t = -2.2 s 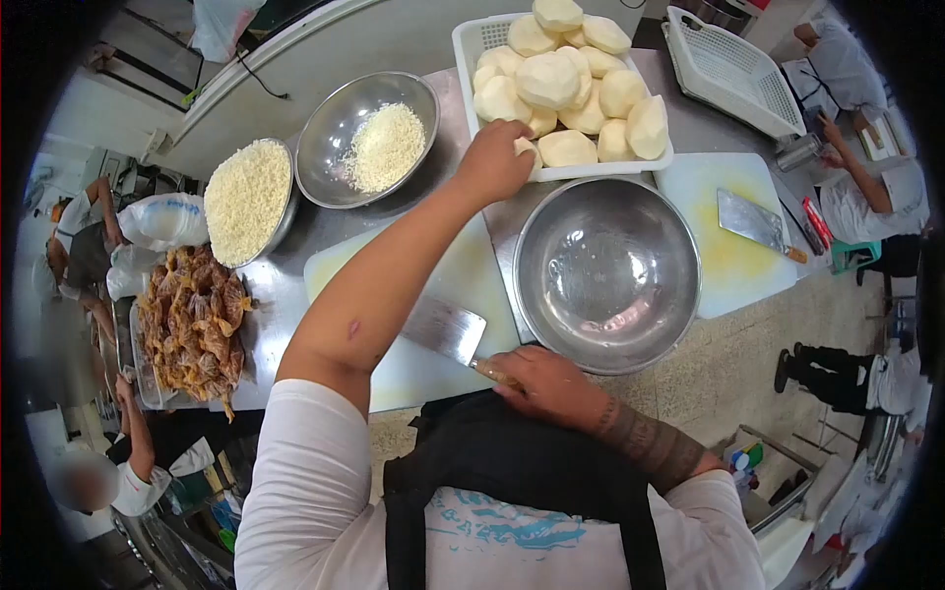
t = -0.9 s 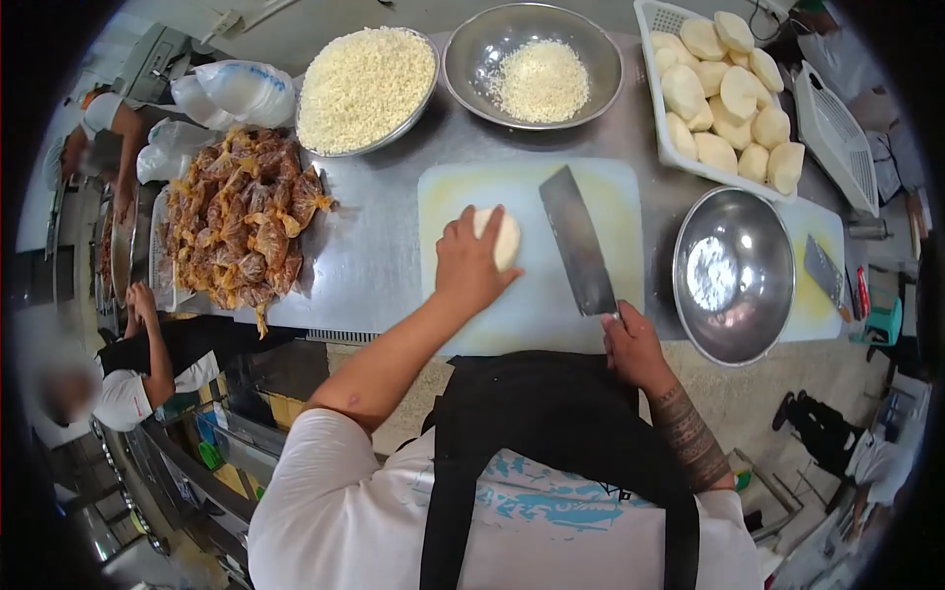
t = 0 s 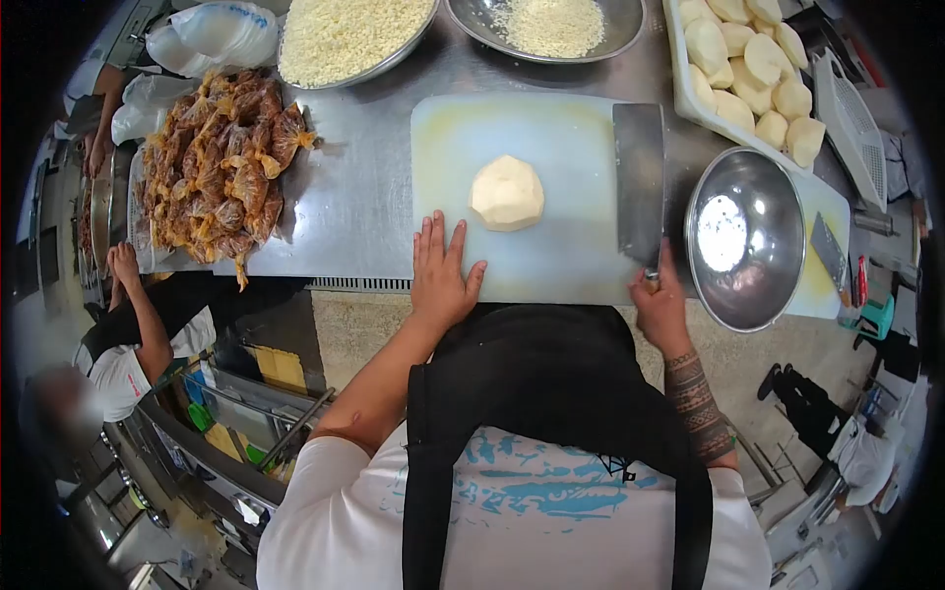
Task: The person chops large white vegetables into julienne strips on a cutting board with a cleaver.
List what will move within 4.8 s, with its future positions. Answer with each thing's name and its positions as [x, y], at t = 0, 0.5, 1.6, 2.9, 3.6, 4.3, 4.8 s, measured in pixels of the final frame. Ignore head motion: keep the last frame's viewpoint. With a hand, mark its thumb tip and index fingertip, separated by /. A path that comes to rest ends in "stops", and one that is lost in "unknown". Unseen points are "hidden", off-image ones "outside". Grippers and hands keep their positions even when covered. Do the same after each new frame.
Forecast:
cleaver with wooden handle: [641, 192] [609, 172] [536, 166] [534, 181] stops
left hand: [479, 263]/[459, 221] [452, 233]/[434, 189] [501, 212]/[517, 160] [541, 139]/[553, 131] [502, 157]/[518, 164] [567, 134]/[575, 138] [557, 150]/[568, 154]
right hand: [633, 279]/[653, 246] [621, 265]/[636, 241] [567, 245]/[574, 237] [550, 240]/[562, 242] stops

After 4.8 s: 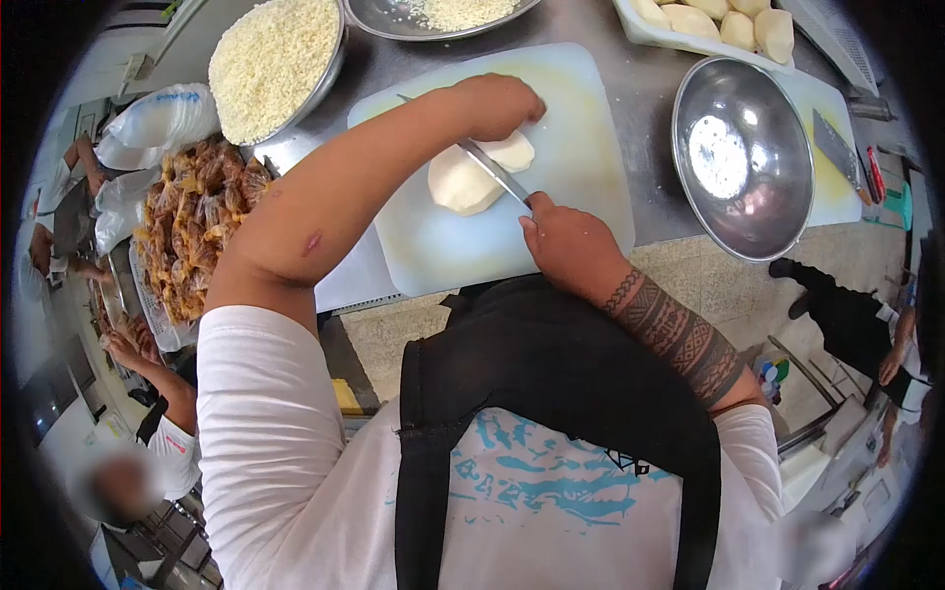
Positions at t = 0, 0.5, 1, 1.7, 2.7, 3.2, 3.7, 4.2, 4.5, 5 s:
cleaver with wooden handle: [487, 162] [482, 149] [456, 148] [451, 147] [458, 165] [467, 163] [467, 163] [465, 161] [444, 164] [448, 173]
left hand: [510, 120]/[525, 120] [469, 207]/[453, 160] [455, 199]/[456, 152] [465, 205]/[452, 164] [463, 203]/[445, 167] [469, 179]/[419, 159] [455, 228]/[459, 197] [455, 211]/[440, 170] [443, 207]/[441, 165] [446, 209]/[434, 176]
right hand: [526, 222]/[540, 216] [534, 209]/[548, 207] [518, 216]/[533, 209] [515, 220]/[531, 214] [515, 222]/[532, 217] [522, 219]/[540, 217] [522, 218]/[541, 217] [516, 221]/[536, 218] [497, 236]/[520, 230] [501, 232]/[521, 227]

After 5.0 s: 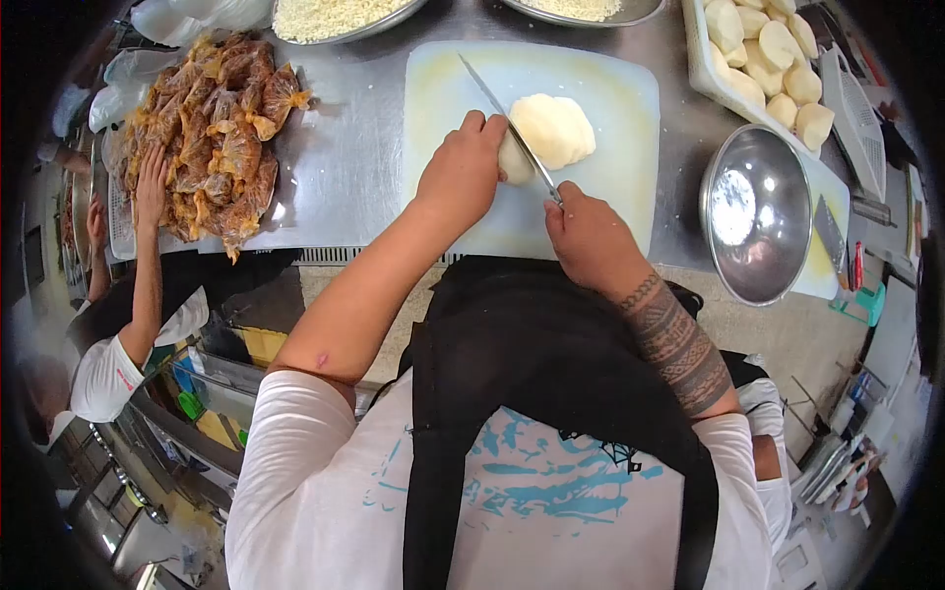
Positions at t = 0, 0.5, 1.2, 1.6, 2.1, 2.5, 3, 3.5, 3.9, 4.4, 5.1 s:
cleaver with wooden handle: [515, 136] [511, 141] [505, 139] [501, 143] [500, 144] [512, 159] [507, 155] [508, 149] [501, 144] [487, 136] [483, 145]
left hand: [494, 171]/[494, 135] [494, 173]/[495, 137] [491, 167]/[488, 135] [490, 179]/[486, 144] [482, 126]/[492, 106] [507, 126]/[511, 127] [512, 124]/[514, 115] [486, 117]/[486, 84] [494, 173]/[488, 144] [494, 176]/[484, 151] [492, 177]/[477, 153]
right hand: [550, 208]/[566, 209] [546, 214]/[560, 215] [544, 208]/[559, 209] [540, 222]/[556, 223] [540, 219]/[558, 221] [540, 221]/[557, 222] [543, 221]/[558, 223] [543, 218]/[560, 219] [542, 220]/[558, 221] [538, 225]/[556, 223] [536, 231]/[554, 230]

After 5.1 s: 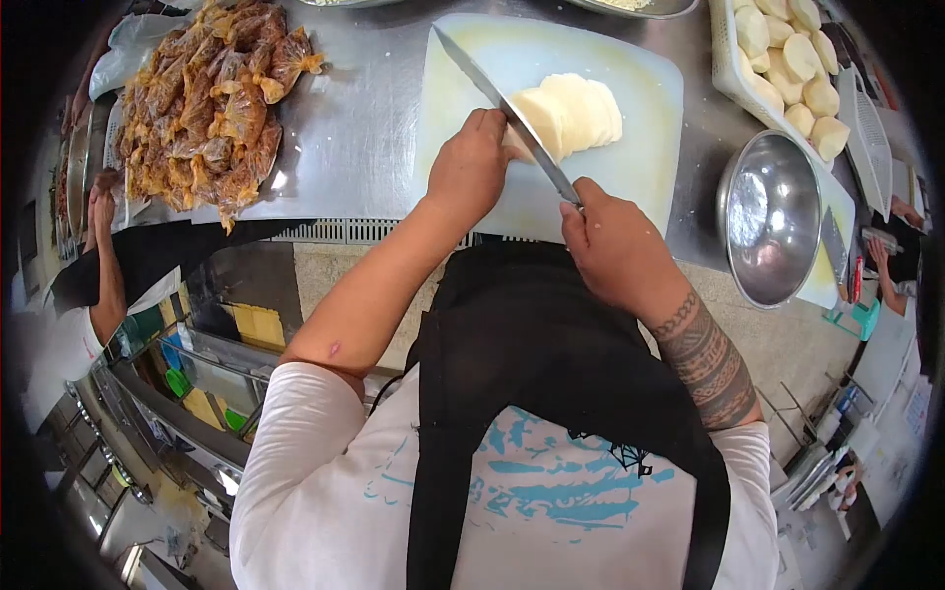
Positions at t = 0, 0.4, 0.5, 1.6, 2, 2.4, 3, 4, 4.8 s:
cleaver with wooden handle: [512, 118] [513, 132] [512, 130] [623, 130] [648, 137] [645, 120] stops
peeled white vegetable: [560, 119] [557, 118] [557, 119] [550, 118] [568, 119] [589, 122] [568, 120] [586, 119] [579, 119]
empty steel bowl: [769, 218] [769, 218] [769, 218] [769, 218] [769, 218] [769, 218] [769, 218] [769, 218] [667, 86]
left hand: [514, 153]/[501, 128] [510, 153]/[496, 132] [512, 152]/[495, 132] [490, 120]/[457, 74] [497, 70]/[504, 59] [559, 123]/[580, 117] [535, 154]/[529, 99] [569, 158]/[558, 89] [412, 2]/outside
right hand: [564, 210]/[580, 212] [558, 215]/[573, 216] [561, 218]/[575, 218] [640, 241]/[644, 241] [652, 229]/[676, 205] [611, 166]/[632, 140] [594, 147]/[603, 154] [680, 253]/[685, 242] [703, 240]/[679, 218]

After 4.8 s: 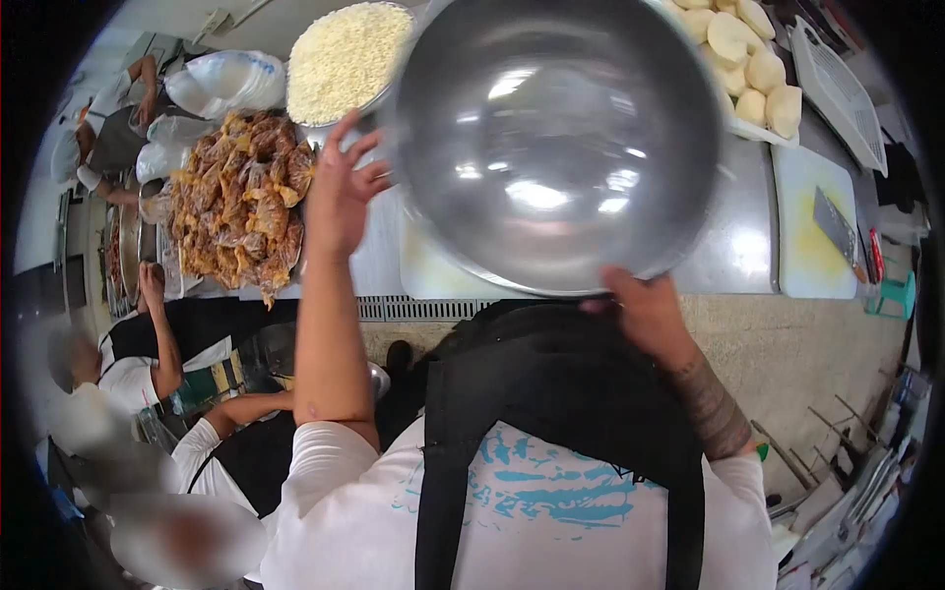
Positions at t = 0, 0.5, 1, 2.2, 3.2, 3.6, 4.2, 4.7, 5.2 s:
cleaver with wooden handle: [576, 168] [576, 168] [584, 176] [609, 179] [589, 181] [578, 192] [586, 175] [610, 173] [571, 177]
peeled white vegetable: [506, 188] [498, 190] [498, 190] [527, 182] [521, 190] [526, 203] [535, 187] [524, 191] [527, 189]
empty steel bowl: [555, 136] [335, 230] [327, 213] stops
left hand: [329, 151]/[356, 121] [289, 271]/[286, 257] [397, 257]/[390, 240] [560, 203]/[566, 157] [555, 209]/[544, 161] [512, 177]/[486, 140] [556, 211]/[535, 161] [515, 186]/[504, 146] [538, 205]/[527, 165]
right hand: [605, 264]/[595, 251] [552, 282]/[549, 252] [598, 271]/[618, 253] [616, 257]/[619, 262] [609, 263]/[615, 267] [618, 271]/[619, 244] [621, 249]/[624, 232] [613, 249]/[616, 241] [603, 253]/[612, 238]

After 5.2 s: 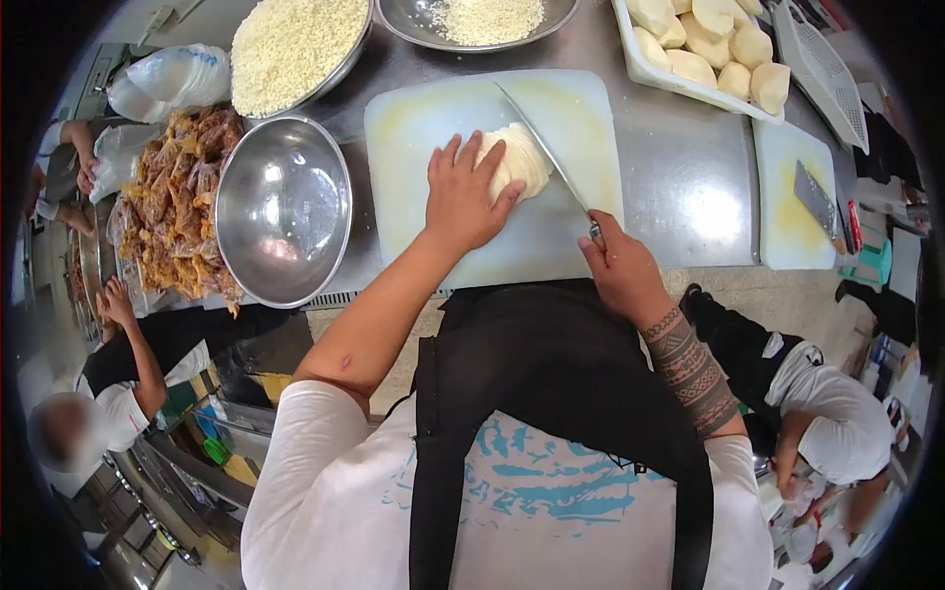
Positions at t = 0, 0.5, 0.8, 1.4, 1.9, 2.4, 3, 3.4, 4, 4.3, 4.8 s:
cleaver with wooden handle: [548, 153] [552, 138] [544, 133] [531, 129] [528, 127] [526, 127] [526, 126] [520, 134] [513, 127] [513, 132] [513, 136]
left hand: [514, 186]/[501, 143] [522, 149]/[524, 132] [521, 147]/[522, 132] [526, 147]/[522, 137] [522, 148]/[521, 137] [519, 146]/[518, 133] [518, 143]/[516, 134] [501, 151]/[504, 134] stops
right hand: [587, 237]/[595, 219] [595, 217]/[598, 207] [585, 205]/[588, 201] [574, 203]/[582, 198] [575, 205]/[583, 199] [575, 204]/[587, 204] [568, 204]/[581, 203] [568, 210]/[582, 210] [559, 208]/[572, 209] stops

